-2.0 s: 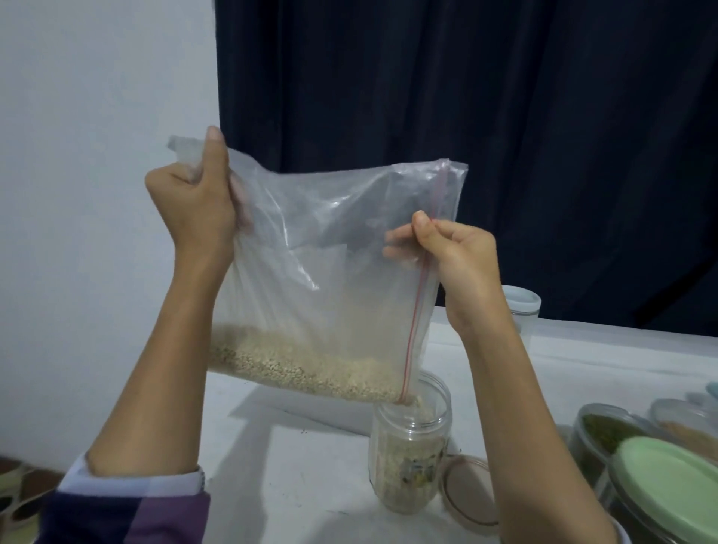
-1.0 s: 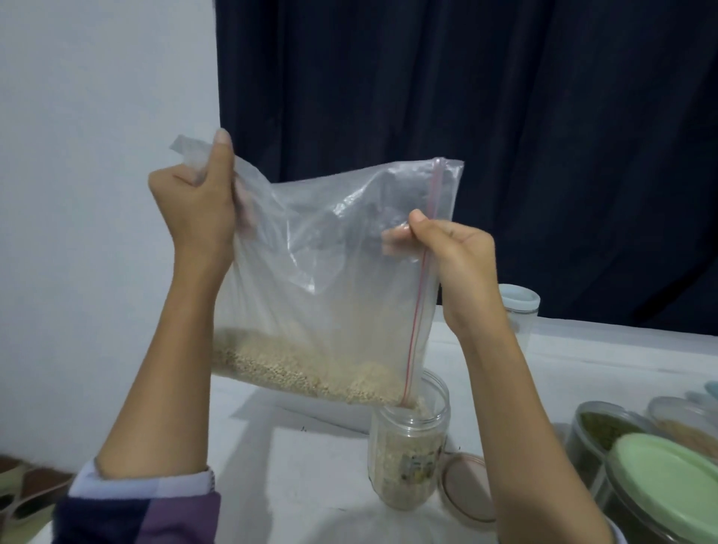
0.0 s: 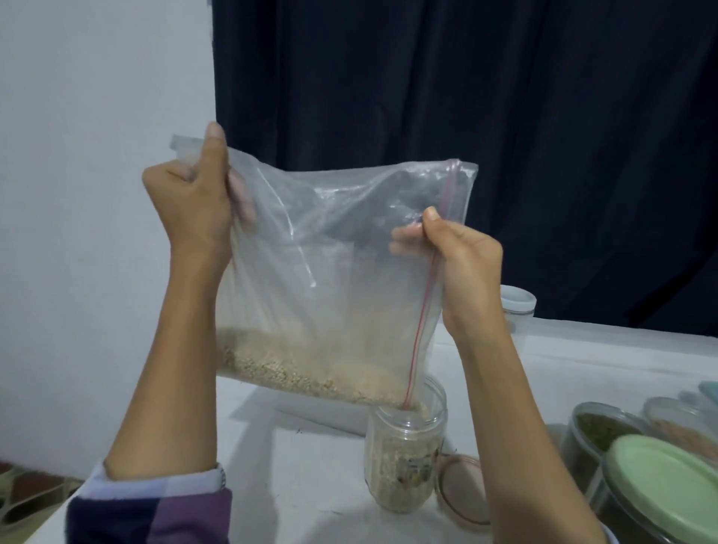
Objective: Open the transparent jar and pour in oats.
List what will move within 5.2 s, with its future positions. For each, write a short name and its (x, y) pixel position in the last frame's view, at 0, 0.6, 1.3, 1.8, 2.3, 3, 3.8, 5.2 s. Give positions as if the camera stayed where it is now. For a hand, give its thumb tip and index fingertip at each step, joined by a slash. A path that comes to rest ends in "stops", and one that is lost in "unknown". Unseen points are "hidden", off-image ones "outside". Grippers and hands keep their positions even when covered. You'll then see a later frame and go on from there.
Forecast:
clear zip bag with red seal (oat bag): (323, 278) (319, 270) (316, 267) (317, 266) (316, 270) (330, 257) (333, 259) (348, 258)
left hand: (212, 123)/(224, 199) (203, 108)/(227, 188) (203, 109)/(223, 191) (199, 107)/(204, 186) (197, 101)/(194, 186) (211, 89)/(207, 169) (217, 91)/(213, 174) (246, 86)/(238, 165)
right hand: (430, 211)/(403, 231) (427, 209)/(402, 229) (424, 202)/(398, 224) (418, 204)/(395, 225) (426, 211)/(402, 230) (438, 210)/(412, 228) (437, 213)/(412, 230) (454, 217)/(433, 234)

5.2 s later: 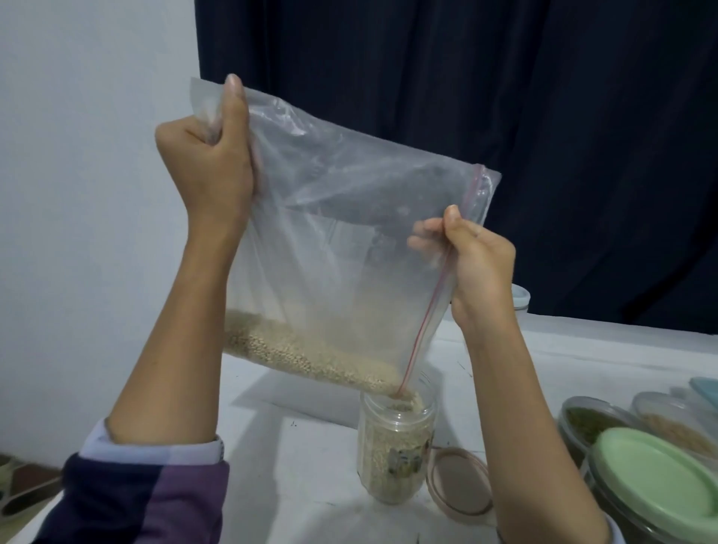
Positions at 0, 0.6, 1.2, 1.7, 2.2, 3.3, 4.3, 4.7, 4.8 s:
clear zip bag with red seal (oat bag): (339, 251) (315, 248) (332, 246) (329, 253) (331, 254) (329, 251) (342, 258) stops
left hand: (236, 78)/(228, 157) (203, 59)/(195, 146) (227, 61)/(214, 142) (227, 71)/(217, 158) (239, 86)/(220, 166) (241, 91)/(217, 165) (249, 92)/(234, 179) (248, 82)/(232, 172) (251, 72)/(230, 164)
right hand: (445, 211)/(424, 228) (426, 200)/(405, 215) (437, 206)/(413, 221) (435, 210)/(410, 226) (436, 213)/(412, 226) (443, 213)/(416, 228) (448, 217)/(428, 231) stops

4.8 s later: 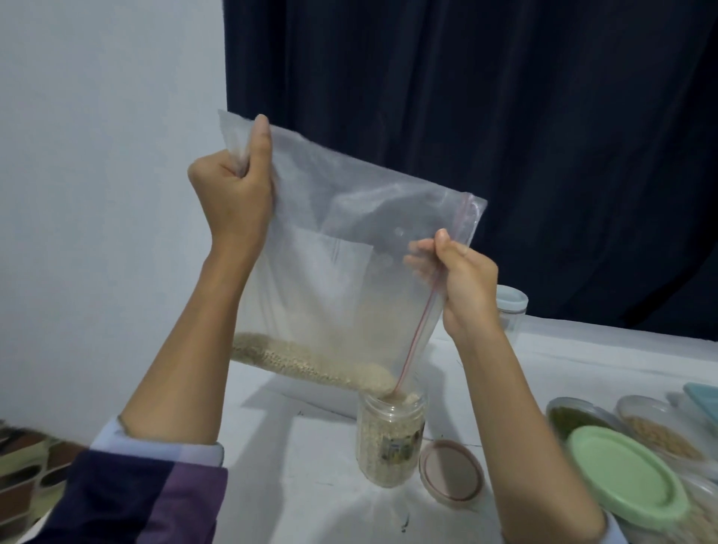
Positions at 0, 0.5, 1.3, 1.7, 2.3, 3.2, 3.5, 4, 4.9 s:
clear zip bag with red seal (oat bag): (342, 267) (338, 267) (342, 262) (345, 267) (339, 279) (350, 264) (354, 265) (343, 267) (338, 251)
left hand: (263, 117)/(245, 192) (265, 123)/(249, 194) (268, 117)/(253, 192) (272, 121)/(259, 196) (309, 218)/(284, 216) (269, 203)/(271, 228) (283, 179)/(269, 221) (267, 182)/(257, 225) (253, 158)/(237, 205)
right hand: (437, 233)/(419, 245) (435, 234)/(416, 245) (433, 229)/(415, 243) (439, 233)/(420, 246) (443, 241)/(429, 252) (449, 240)/(433, 252) (455, 239)/(437, 251) (444, 230)/(426, 242) (442, 224)/(421, 237)

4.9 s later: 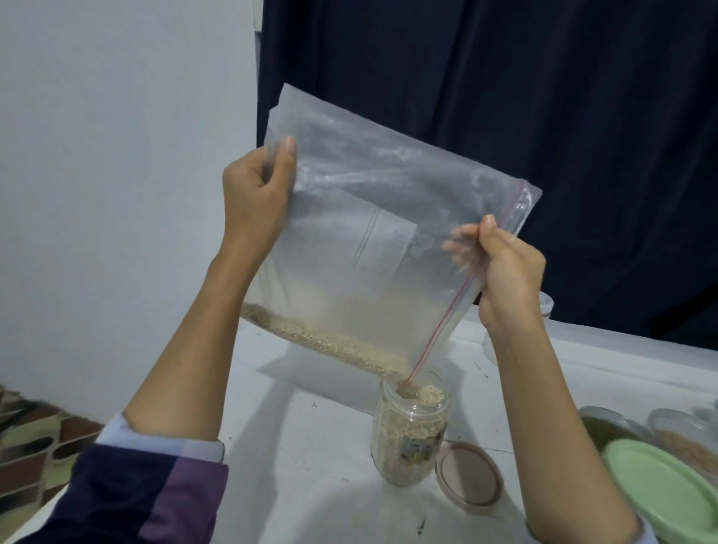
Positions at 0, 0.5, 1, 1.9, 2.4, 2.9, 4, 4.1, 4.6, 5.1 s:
clear zip bag with red seal (oat bag): (371, 241) (364, 241) (378, 248) (388, 252) (388, 243) (384, 246) stops
left hand: (289, 138)/(271, 187) (290, 135)/(273, 184) (302, 149)/(283, 197) (333, 141)/(304, 182) (332, 134)/(300, 175) (333, 134)/(302, 176) (340, 160)/(322, 174) (340, 164)/(321, 168) (325, 144)/(322, 187) (339, 147)/(323, 173)
right hand: (482, 218)/(458, 230) (476, 214)/(455, 226) (484, 219)/(464, 233) (501, 235)/(481, 246) (494, 232)/(474, 245) (489, 232)/(470, 243) (495, 231)/(476, 244) (494, 232)/(476, 244) (493, 240)/(474, 250) (493, 238)/(475, 249)

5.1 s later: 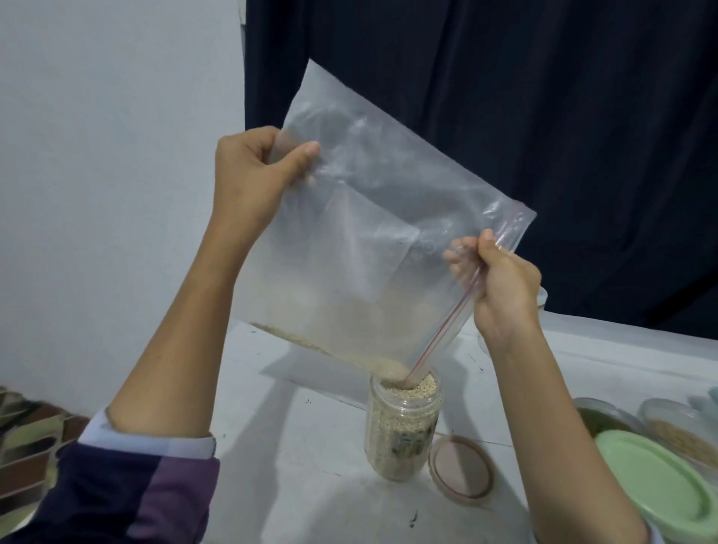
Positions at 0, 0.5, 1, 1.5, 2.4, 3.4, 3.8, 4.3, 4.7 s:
clear zip bag with red seal (oat bag): (368, 242) (367, 245) (367, 245) (371, 240) (375, 245) (392, 230) (399, 230) (394, 223) (398, 223)
left hand: (319, 141)/(305, 168) (317, 143)/(316, 167) (323, 148)/(317, 165) (335, 132)/(313, 146) (339, 128)/(331, 161) (373, 106)/(350, 147) (402, 95)/(370, 140) (415, 89)/(380, 129) (403, 106)/(377, 112)
right hand: (479, 231)/(461, 242) (475, 233)/(456, 246) (473, 232)/(456, 243) (483, 234)/(464, 244) (484, 240)/(466, 250) (501, 244)/(484, 252) (508, 248)/(493, 253) (502, 250)/(492, 254) (499, 242)/(488, 245)

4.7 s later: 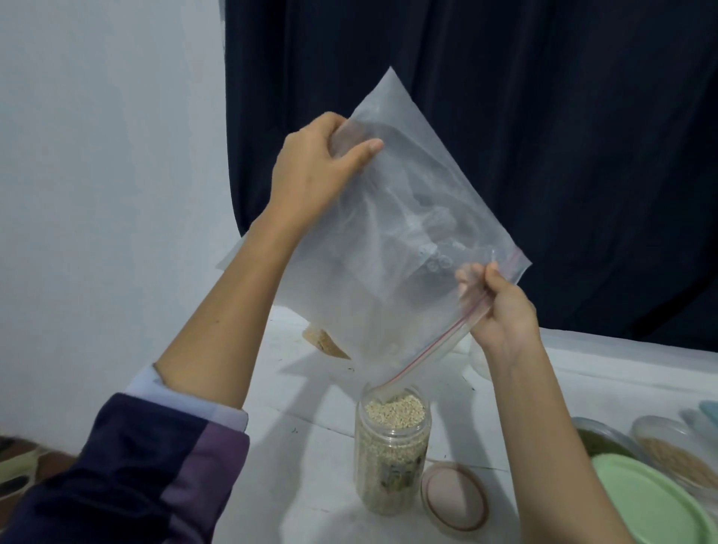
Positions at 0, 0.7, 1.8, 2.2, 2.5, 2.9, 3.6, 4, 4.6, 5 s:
clear zip bag with red seal (oat bag): (379, 247) (426, 239) outside outside outside outside outside outside outside outside
rectangular container with teal lid: (710, 413) (710, 413) (710, 413) (710, 413) (710, 413) (710, 413) outside outside outside outside
open clear jar of yellow beans: (674, 458) (674, 458) (674, 458) (674, 458) (674, 458) (674, 458) (674, 458) (674, 458) (695, 487) (686, 479)
left hand: (379, 133)/(354, 139) (364, 327)/(393, 260) outside outside outside outside outside outside outside/(685, 424) outside/(674, 390)
right hand: (482, 263)/(471, 266) (502, 284)/(496, 281) outside outside outside outside outside outside outside outside

